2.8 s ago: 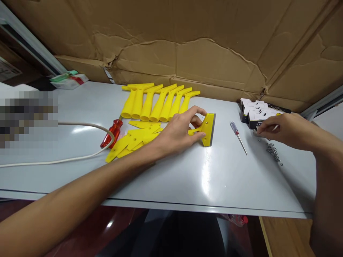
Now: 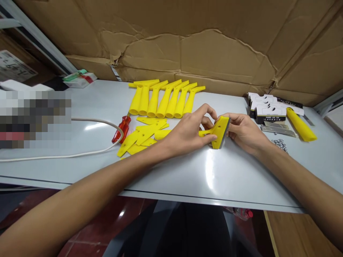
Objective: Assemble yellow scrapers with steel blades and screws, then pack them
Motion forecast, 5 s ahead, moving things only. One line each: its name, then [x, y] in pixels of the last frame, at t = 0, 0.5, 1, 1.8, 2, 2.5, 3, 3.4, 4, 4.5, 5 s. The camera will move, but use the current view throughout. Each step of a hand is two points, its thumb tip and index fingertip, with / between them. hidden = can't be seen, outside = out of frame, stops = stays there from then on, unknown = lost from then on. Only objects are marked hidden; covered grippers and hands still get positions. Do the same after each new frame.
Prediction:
small clear-handled screwdriver: [246, 132] [246, 132] [246, 132] [246, 132] [246, 132] [246, 132] [246, 132] [248, 128] [313, 154] [291, 160] [280, 158]
left hand: [216, 138]/[215, 121] [219, 138]/[216, 124] [216, 137]/[216, 129] stops

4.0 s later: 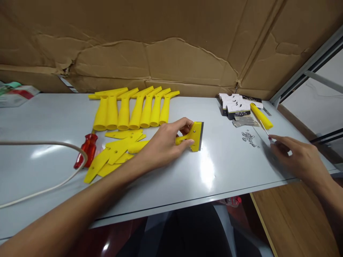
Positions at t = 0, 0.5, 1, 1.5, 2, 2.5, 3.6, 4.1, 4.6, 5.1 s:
small clear-handled screwdriver: [271, 139] [258, 147] [249, 148] [251, 140] [280, 100] [282, 124] [242, 120] [195, 128] [199, 131] [201, 132]
right hand: [273, 143]/[268, 136] [257, 150]/[253, 145] [249, 150]/[244, 145] [257, 144]/[252, 139] [294, 82]/[285, 94] [285, 102]/[282, 112] [234, 123]/[236, 122] [200, 129]/[195, 130] [199, 132]/[195, 131] [199, 133]/[197, 134]

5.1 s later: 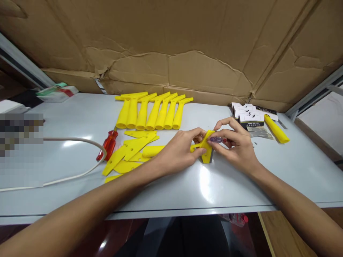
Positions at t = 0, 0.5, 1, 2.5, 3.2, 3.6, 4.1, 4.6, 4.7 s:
yellow scraper with steel blade: [200, 147] [202, 150] [204, 151] [195, 148] [195, 152] [193, 152] [195, 155] stops
small clear-handled screwdriver: [215, 140] [223, 135] [254, 122] [228, 138] [222, 136] [226, 138] [229, 140] [227, 140] [226, 138]
small steel screw: hidden hidden [211, 145] [212, 160] [217, 162] [215, 160] [221, 163] stops
left hand: [205, 148]/[209, 143] [211, 149]/[214, 146] [212, 149]/[208, 149] [210, 160]/[207, 160] [211, 160]/[207, 160] [211, 162]/[208, 162] [211, 164]/[213, 162] [214, 168]/[209, 166] [215, 168]/[208, 166]
right hand: [211, 141]/[209, 142] [209, 147]/[220, 141] [257, 107]/[248, 104] [230, 128]/[233, 118] [227, 129]/[222, 107] [227, 131]/[225, 120] [237, 128]/[226, 120] [228, 128]/[221, 118] [231, 126]/[220, 115]

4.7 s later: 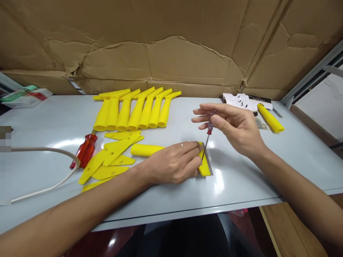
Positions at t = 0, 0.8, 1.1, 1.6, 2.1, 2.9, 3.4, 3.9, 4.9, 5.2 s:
yellow scraper with steel blade: [180, 154] [181, 151] [182, 150] [183, 151] [184, 150] [184, 150] [183, 151] [180, 149] [165, 110] [173, 117]
small clear-handled screwdriver: [209, 133] [206, 142] [208, 136] [209, 137] [211, 138] [214, 137] [216, 135] [266, 91] [258, 128] [259, 120]
small steel screw: [202, 163] [199, 160] [202, 155] [200, 159] [199, 153] [202, 156] [203, 158] [191, 140] [163, 96] [171, 104]
left hand: [204, 167]/[197, 164] [202, 163]/[198, 157] [205, 163]/[196, 157] [205, 163]/[197, 157] [202, 159]/[199, 157] [205, 161]/[199, 156] [205, 162]/[197, 159] [201, 154]/[198, 153] [178, 107]/[175, 118] [189, 118]/[174, 130]
right hand: [213, 118]/[202, 106] [206, 134]/[197, 114] [213, 125]/[198, 105] [206, 130]/[202, 114] [211, 134]/[198, 122] [212, 132]/[228, 139] [211, 129]/[220, 135] [270, 90]/[278, 79] [252, 134]/[251, 134] [250, 124]/[251, 125]

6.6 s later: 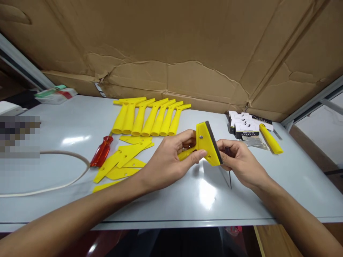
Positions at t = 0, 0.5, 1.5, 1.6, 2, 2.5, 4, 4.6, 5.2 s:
yellow scraper with steel blade: [200, 146] [200, 148] [196, 150] [197, 152] [197, 153] [195, 149] [196, 164] [197, 163] [194, 162]
small clear-handled screwdriver: [229, 168] [228, 168] [273, 139] [264, 141] [257, 147] [256, 147] [227, 167] [256, 140] [240, 132]
small steel screw: [201, 136] [201, 137] [200, 141] [200, 143] [201, 145] [199, 140] [201, 151] [201, 151] [202, 175]
left hand: [213, 152]/[206, 149] [213, 153]/[205, 150] [206, 153]/[198, 152] [205, 154]/[199, 153] [205, 154]/[200, 154] [203, 153]/[197, 152] [208, 164]/[205, 163] [212, 175]/[208, 162] [206, 174]/[207, 166]
right hand: [210, 156]/[210, 157] [214, 156]/[213, 159] [258, 128]/[257, 128] [250, 141]/[249, 141] [247, 153]/[248, 154] [247, 154]/[246, 154] [210, 170]/[206, 170] [266, 124]/[258, 121] [254, 124]/[249, 126]

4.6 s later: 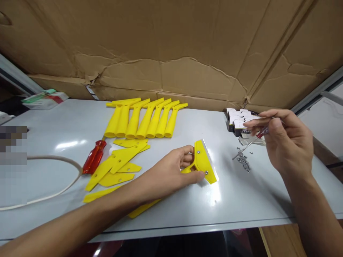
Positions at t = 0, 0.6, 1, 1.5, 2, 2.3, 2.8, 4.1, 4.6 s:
yellow scraper with steel blade: [195, 165] [191, 165] [182, 168] [183, 168] [184, 168] [184, 168] [186, 168] [186, 174] [185, 173]
small clear-handled screwdriver: [256, 137] [239, 130] [227, 150] [224, 150] [226, 153] [226, 153] [226, 158] [223, 160] [223, 158]
small steel screw: [198, 151] [201, 177] [202, 195] [201, 194] [202, 193] [202, 194] [204, 197] hidden hidden
left hand: [211, 177]/[207, 163] [204, 177]/[204, 168] [198, 185]/[194, 189] [199, 185]/[193, 187] [202, 183]/[195, 185] [202, 184]/[194, 187] [202, 187]/[195, 188] [202, 197]/[198, 192] [201, 193]/[195, 192]
right hand: [267, 120]/[258, 117] [254, 120]/[249, 123] [231, 137]/[229, 135] [227, 142]/[225, 137] [230, 146]/[234, 132] [231, 146]/[226, 126] [230, 151]/[224, 130] [227, 155]/[222, 138] [223, 152]/[218, 140]

